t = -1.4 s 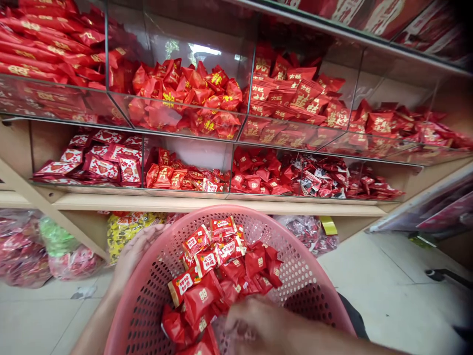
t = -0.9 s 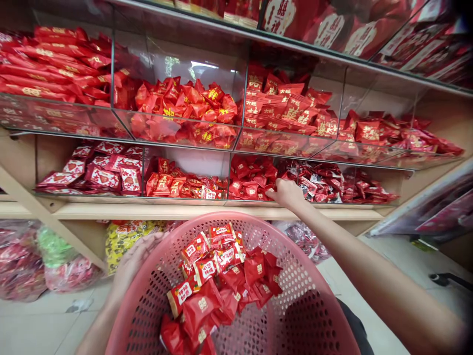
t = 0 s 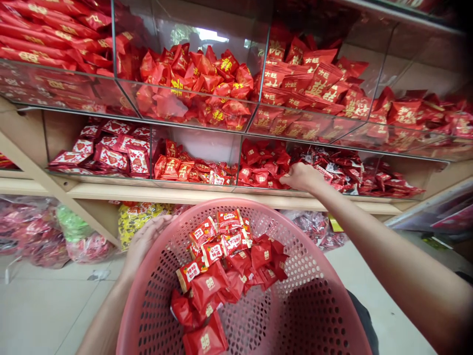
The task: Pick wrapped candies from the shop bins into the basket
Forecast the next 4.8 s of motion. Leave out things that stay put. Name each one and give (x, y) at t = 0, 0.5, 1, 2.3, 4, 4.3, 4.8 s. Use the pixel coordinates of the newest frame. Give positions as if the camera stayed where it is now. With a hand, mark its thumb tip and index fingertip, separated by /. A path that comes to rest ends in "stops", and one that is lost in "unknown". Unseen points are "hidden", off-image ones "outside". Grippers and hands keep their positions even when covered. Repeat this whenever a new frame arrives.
red candy packet with gold emblem: (285, 178) (255, 265) hidden (170, 285) (177, 305) stops
right hand: (281, 179)/(290, 178) (250, 275)/(251, 271) outside/(202, 348) (180, 282)/(182, 289) unknown

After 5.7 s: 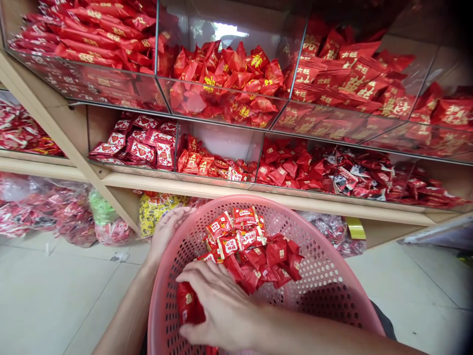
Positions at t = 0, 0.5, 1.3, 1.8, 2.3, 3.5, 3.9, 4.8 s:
red candy packet with gold emblem: (188, 302) (185, 306) (197, 303) (194, 297) (199, 293) stops
red candy packet with gold emblem: hidden hidden hidden hidden hidden (272, 212) (281, 229) (291, 226)
left hand: (187, 210)/(189, 209) (186, 210)/(188, 208) (187, 211)/(189, 209) (187, 211)/(189, 209) (188, 209)/(189, 207) (262, 213)/(260, 221) (275, 222)/(265, 237) (281, 219)/(274, 234)
right hand: (184, 329)/(179, 284) (185, 338)/(175, 288) (202, 343)/(200, 291) (197, 331)/(195, 279) (251, 211)/(250, 195) (296, 203)/(290, 212) (304, 217)/(297, 224) (311, 214)/(305, 220)

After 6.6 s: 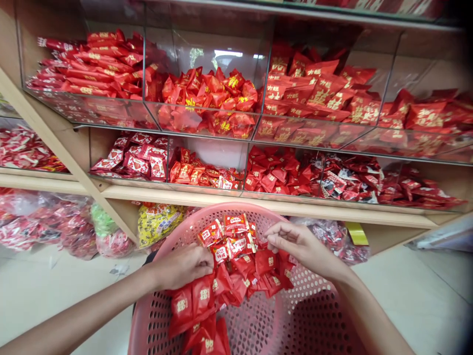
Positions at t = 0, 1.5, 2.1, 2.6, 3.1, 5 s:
red candy packet with gold emblem: hidden (263, 178) (244, 334) (242, 320) (234, 316) (231, 311)
left hand: (215, 269)/(210, 279) (176, 219)/(178, 219) stops
right hand: (270, 239)/(267, 243) (275, 173)/(273, 179) (259, 326)/(270, 329) (265, 329)/(266, 324) (253, 319)/(259, 323) (288, 206)/(288, 214)

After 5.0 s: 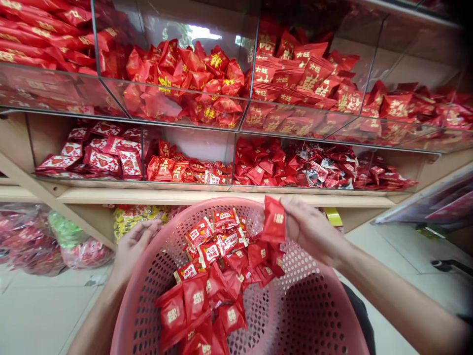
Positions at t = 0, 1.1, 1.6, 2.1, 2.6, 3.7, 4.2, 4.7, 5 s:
red candy packet with gold emblem: (274, 220) (245, 319) (239, 317) (232, 316) (227, 314) stops
red candy packet with gold emblem: hidden hidden hidden hidden hidden (266, 171) (269, 165) (242, 221) (222, 289)
right hand: (280, 200)/(280, 208) (243, 328)/(243, 310) (239, 312)/(238, 310) (241, 316)/(245, 308) (233, 313)/(244, 307) (266, 166)/(268, 169) (269, 164)/(271, 165) (254, 228)/(262, 240) (235, 296)/(244, 300)

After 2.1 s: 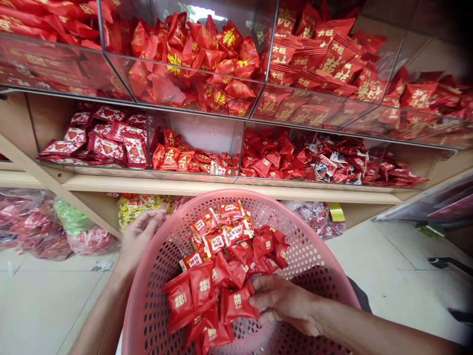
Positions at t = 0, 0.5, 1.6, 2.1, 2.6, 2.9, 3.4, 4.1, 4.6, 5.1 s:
red candy packet with gold emblem: hidden hidden (272, 164) (276, 156) (253, 210) (232, 275) (226, 272) stops
red candy packet with gold emblem: hidden hidden hidden hidden hidden hidden hidden (282, 168) (269, 194) (251, 231)
left hand: (166, 214)/(166, 213) (167, 214)/(166, 213) (164, 213)/(165, 213) (166, 214)/(165, 213) (164, 214)/(165, 214) (164, 214)/(165, 215) (164, 214)/(165, 214) (164, 215)/(163, 214) (193, 199)/(197, 196) (233, 226)/(229, 239)
right hand: (247, 303)/(250, 295) (239, 300)/(249, 295) (273, 157)/(275, 160) (277, 155)/(280, 156) (264, 218)/(271, 230) (243, 284)/(252, 288) (236, 282)/(250, 295) (285, 163)/(284, 168) (287, 185)/(280, 196) (269, 219)/(263, 233)

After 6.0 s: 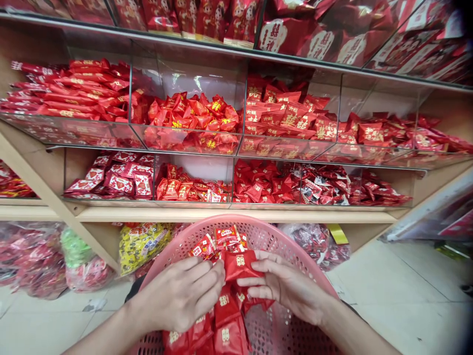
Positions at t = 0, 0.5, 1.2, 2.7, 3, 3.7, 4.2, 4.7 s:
red candy packet with gold emblem: (241, 264) (238, 281) (271, 313) (261, 316) stops
red candy packet with gold emblem: hidden hidden hidden hidden hidden (259, 188) (259, 184) (218, 270)
left hand: (217, 294)/(224, 283) (205, 279)/(219, 268) (165, 248)/(174, 230) (161, 256)/(163, 244) unknown
right hand: (250, 262)/(246, 258) (245, 284)/(231, 261) (277, 328)/(273, 311) (271, 197)/(271, 196) (255, 190)/(263, 182) (252, 194)/(263, 185) (255, 189)/(263, 179) (220, 280)/(211, 248)

